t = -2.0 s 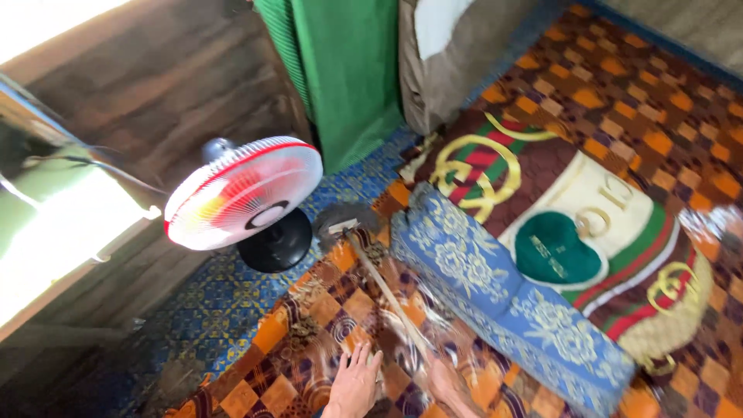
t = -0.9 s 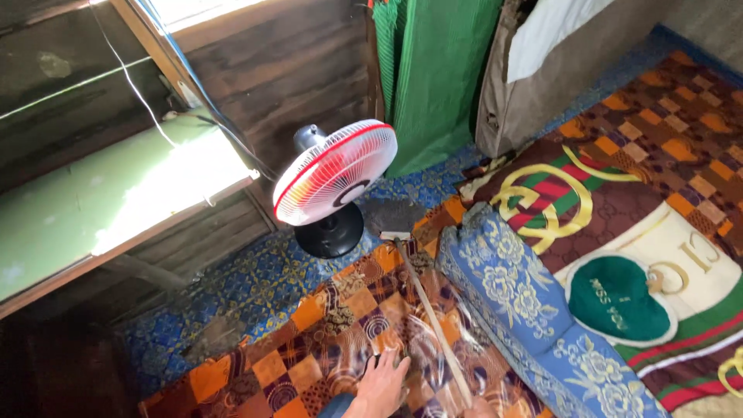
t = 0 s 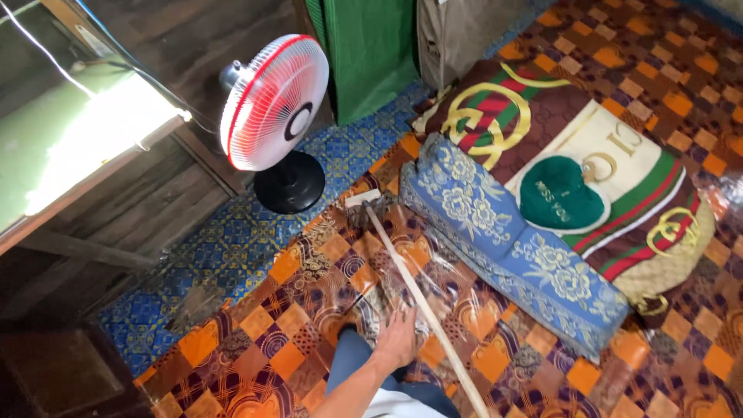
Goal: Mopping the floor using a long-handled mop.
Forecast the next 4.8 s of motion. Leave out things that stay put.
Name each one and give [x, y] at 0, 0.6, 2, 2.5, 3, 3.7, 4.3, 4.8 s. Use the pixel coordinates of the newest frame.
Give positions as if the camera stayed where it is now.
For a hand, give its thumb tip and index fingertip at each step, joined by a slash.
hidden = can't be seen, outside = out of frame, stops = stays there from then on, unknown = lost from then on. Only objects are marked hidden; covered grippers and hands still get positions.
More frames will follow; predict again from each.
long-handled string mop: hidden [415, 327] [452, 364] [439, 263] [304, 54] outside [277, 31] outside
left hand: [420, 341]/[411, 307] [382, 395]/[382, 359] outside [504, 386]/[493, 367] [308, 66]/[267, 21] outside [314, 73]/[285, 59] outside

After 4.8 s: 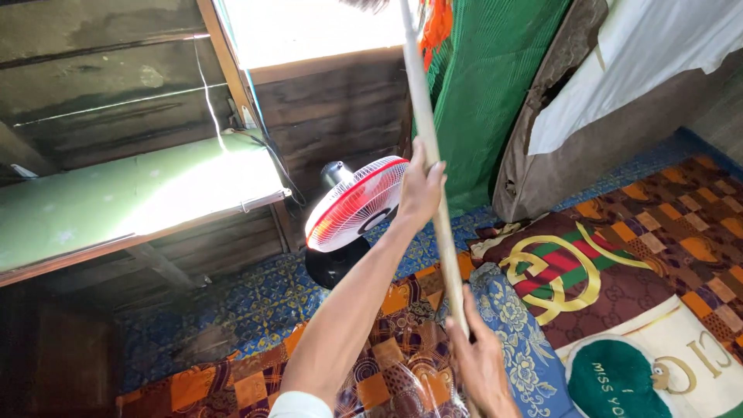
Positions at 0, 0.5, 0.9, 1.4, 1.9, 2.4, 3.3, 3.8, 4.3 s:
long-handled string mop: [430, 145] [435, 147] [380, 184] [379, 175] [370, 184] [384, 183] [356, 159] [347, 193] [381, 103]
left hand: [441, 165]/[413, 137] [444, 160]/[417, 130] [405, 235]/[378, 205] [394, 190]/[363, 161] [387, 205]/[356, 178] [403, 206]/[373, 178] [372, 189]/[347, 162] [371, 240]/[350, 214] [403, 154]/[379, 117]
right hand: [447, 322]/[470, 289] [453, 320]/[473, 280] [440, 392]/[449, 355] [422, 367]/[438, 321] [415, 376]/[433, 332] [438, 374]/[453, 329] [391, 331]/[408, 295] unknown

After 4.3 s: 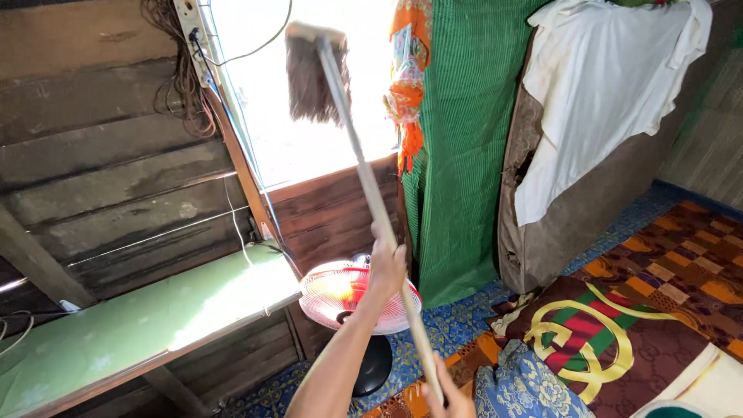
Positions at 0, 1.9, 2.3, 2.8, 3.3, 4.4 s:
long-handled string mop: [378, 211] [442, 209] [423, 220] [447, 296] [477, 412] outside
left hand: [402, 248]/[378, 222] [461, 235]/[426, 208] [443, 250]/[414, 226] [467, 338]/[438, 310] outside outside

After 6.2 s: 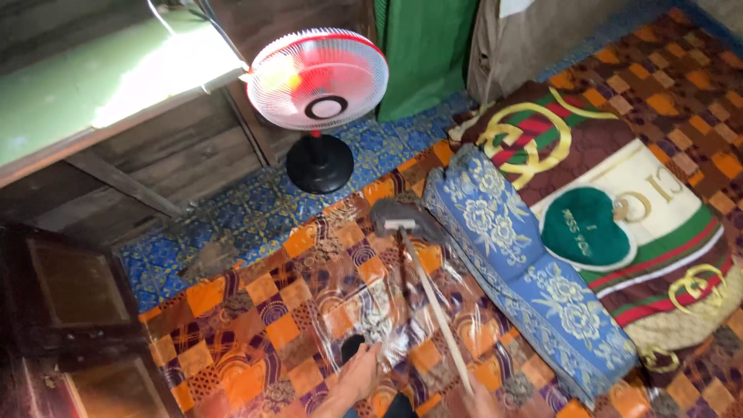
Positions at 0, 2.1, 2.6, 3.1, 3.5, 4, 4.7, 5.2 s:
long-handled string mop: [437, 309] [418, 346] [364, 296] [388, 342] outside outside outside outside
left hand: [378, 367]/[378, 345] outside/[351, 408] outside/[310, 390] outside outside outside outside outside
right hand: [462, 390]/[462, 367] outside/[475, 402] [392, 338]/[395, 338] [444, 407]/[435, 383] outside outside outside outside

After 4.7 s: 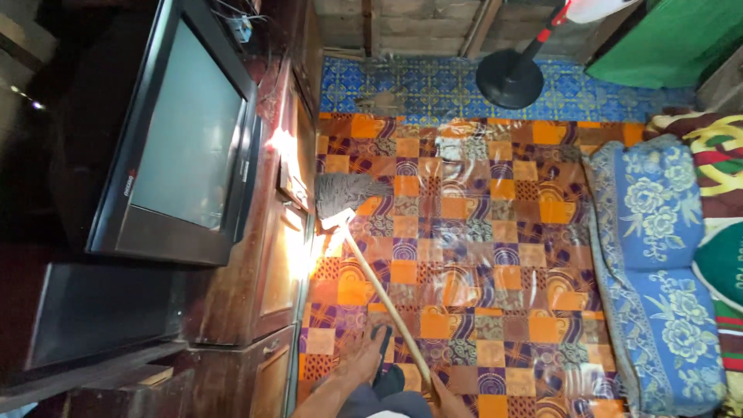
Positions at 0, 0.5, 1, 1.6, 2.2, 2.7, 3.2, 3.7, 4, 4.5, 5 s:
long-handled string mop: [385, 302] [382, 271] [379, 185] [375, 190] hidden hidden [363, 187] [359, 200] [371, 243] [371, 256] [371, 268]
left hand: [375, 356]/[383, 328] [375, 350]/[378, 317] [349, 253]/[362, 229] [341, 266]/[342, 245] [383, 387]/[399, 345] [384, 355]/[391, 323] [339, 262]/[345, 233] [334, 281]/[334, 252] [344, 309]/[345, 286] [365, 367]/[373, 337] [359, 327]/[367, 303]
right hand: [431, 396]/[432, 371] [410, 353]/[412, 329] [387, 225]/[385, 220] [395, 241]/[395, 225] unknown

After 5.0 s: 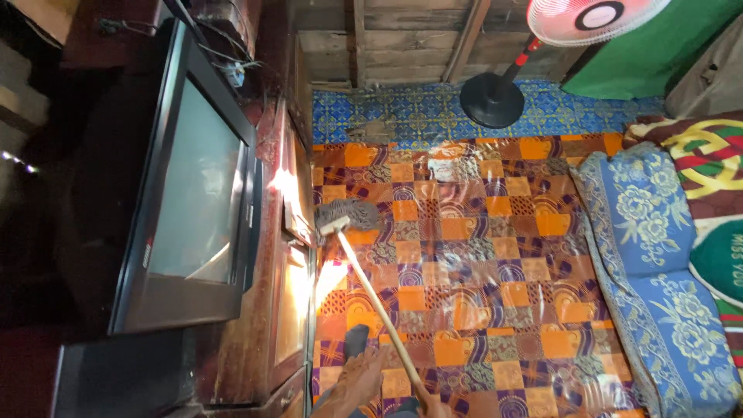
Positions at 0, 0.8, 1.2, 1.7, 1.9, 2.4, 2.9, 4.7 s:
long-handled string mop: [378, 308] [369, 228] [385, 273] [381, 285] [379, 289] [375, 300] [369, 224] [392, 317]
left hand: [380, 378]/[384, 350] [336, 326]/[341, 300] [368, 362]/[374, 334] outside/[408, 398] outside/[406, 398] [371, 363]/[382, 343] [327, 329]/[332, 303] [372, 395]/[382, 375]
right hand: [418, 398]/[415, 370] [385, 269]/[385, 263] [419, 343]/[413, 319] unknown

